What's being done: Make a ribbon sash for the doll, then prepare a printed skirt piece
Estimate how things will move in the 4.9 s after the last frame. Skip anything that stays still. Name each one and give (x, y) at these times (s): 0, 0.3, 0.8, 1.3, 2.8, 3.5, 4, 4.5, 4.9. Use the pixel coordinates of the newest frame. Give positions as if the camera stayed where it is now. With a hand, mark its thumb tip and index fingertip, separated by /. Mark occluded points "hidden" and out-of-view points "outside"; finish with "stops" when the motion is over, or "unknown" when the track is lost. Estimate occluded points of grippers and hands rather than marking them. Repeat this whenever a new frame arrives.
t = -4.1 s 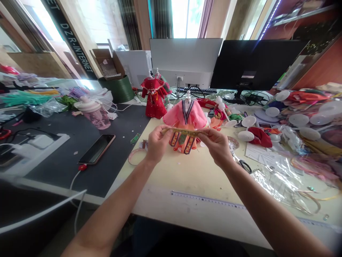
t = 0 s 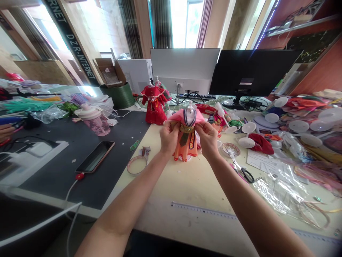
left hand: (179, 123)/(178, 123) (182, 124)/(182, 123) (186, 124)/(183, 124) (186, 124)/(184, 122) (189, 130)/(189, 127) (192, 129)/(193, 124) (193, 127)/(193, 125) (181, 123)/(180, 125) (193, 135)/(188, 127)

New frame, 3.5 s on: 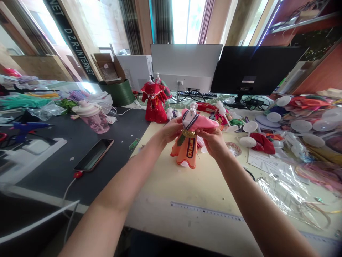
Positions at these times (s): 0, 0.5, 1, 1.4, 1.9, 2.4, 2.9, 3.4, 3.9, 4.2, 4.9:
left hand: (193, 127)/(194, 122) (194, 125)/(194, 123) (182, 122)/(181, 123) (194, 134)/(189, 125) (191, 133)/(192, 125) (189, 139)/(194, 143) (184, 150)/(186, 150) (185, 135)/(185, 130) (187, 134)/(185, 128) stops
right hand: (196, 130)/(197, 126) (196, 130)/(197, 125) (197, 129)/(199, 124) (196, 130)/(197, 128) (193, 135)/(195, 132) (190, 134)/(188, 134) (191, 133)/(188, 133) (190, 134)/(186, 134) (197, 135)/(190, 136) (196, 136)/(191, 135) (198, 137)/(197, 133)

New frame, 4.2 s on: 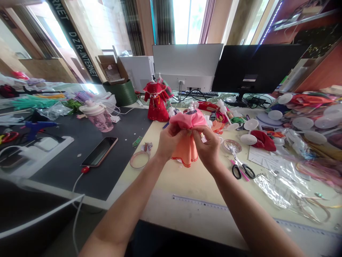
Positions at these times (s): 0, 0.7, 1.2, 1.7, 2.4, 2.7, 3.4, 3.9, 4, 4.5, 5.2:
doll mannequin in pink and orange dress: (187, 134) (189, 135) (190, 135) (190, 135) (192, 135) (192, 136) (192, 135) (193, 135) stops
gold ribbon sash: (189, 131) (191, 131) (192, 131) (192, 131) (193, 131) (194, 131) (193, 132) (194, 132) (195, 132) (194, 132) (197, 132)
left hand: (188, 130)/(186, 125) (190, 130)/(188, 125) (190, 130)/(190, 127) (190, 130)/(188, 128) (191, 130)/(187, 129) (192, 130)/(187, 130) (193, 131)/(189, 130) (194, 131)/(190, 129) (193, 131)/(191, 129) (195, 133)/(192, 131) (194, 131)/(191, 128)
right hand: (196, 131)/(191, 131) (198, 133)/(197, 129) (199, 133)/(195, 130) (201, 133)/(199, 133) (198, 133)/(198, 134) (199, 134)/(198, 136) (199, 136)/(194, 135) (202, 137)/(194, 133) (202, 137)/(194, 132) (201, 140)/(193, 133) (218, 174)/(211, 165)

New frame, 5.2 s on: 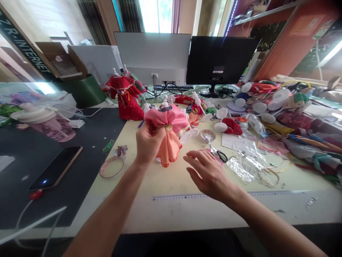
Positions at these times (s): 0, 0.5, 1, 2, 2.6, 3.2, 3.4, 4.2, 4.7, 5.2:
sewing needle with thread: hidden hidden hidden (222, 138) (172, 133) (169, 131) (168, 130) (169, 132) (170, 133) hidden
left hand: (164, 127)/(161, 125) (160, 127)/(156, 129) (159, 128)/(157, 127) (160, 128)/(158, 126) (163, 131)/(159, 129) (167, 131)/(160, 125) (166, 131)/(160, 124) (166, 132)/(161, 125) stops
right hand: (191, 167)/(185, 159) (223, 172)/(218, 168) (224, 149)/(220, 149) (223, 141)/(221, 139) (177, 136)/(176, 139) (175, 133)/(174, 138) (174, 133)/(174, 137) (173, 134)/(172, 138) (177, 140)/(172, 138) (175, 137)/(174, 141)

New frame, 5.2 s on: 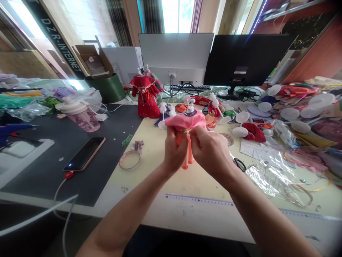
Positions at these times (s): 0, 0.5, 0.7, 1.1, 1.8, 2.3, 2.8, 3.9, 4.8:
right hand: (196, 137)/(194, 141) (195, 139)/(191, 141) (195, 140)/(188, 137) (198, 140)/(193, 135) (195, 135)/(193, 139) (197, 137)/(193, 137) (201, 141)/(195, 138) (197, 136)/(193, 139) (198, 138)/(194, 136)

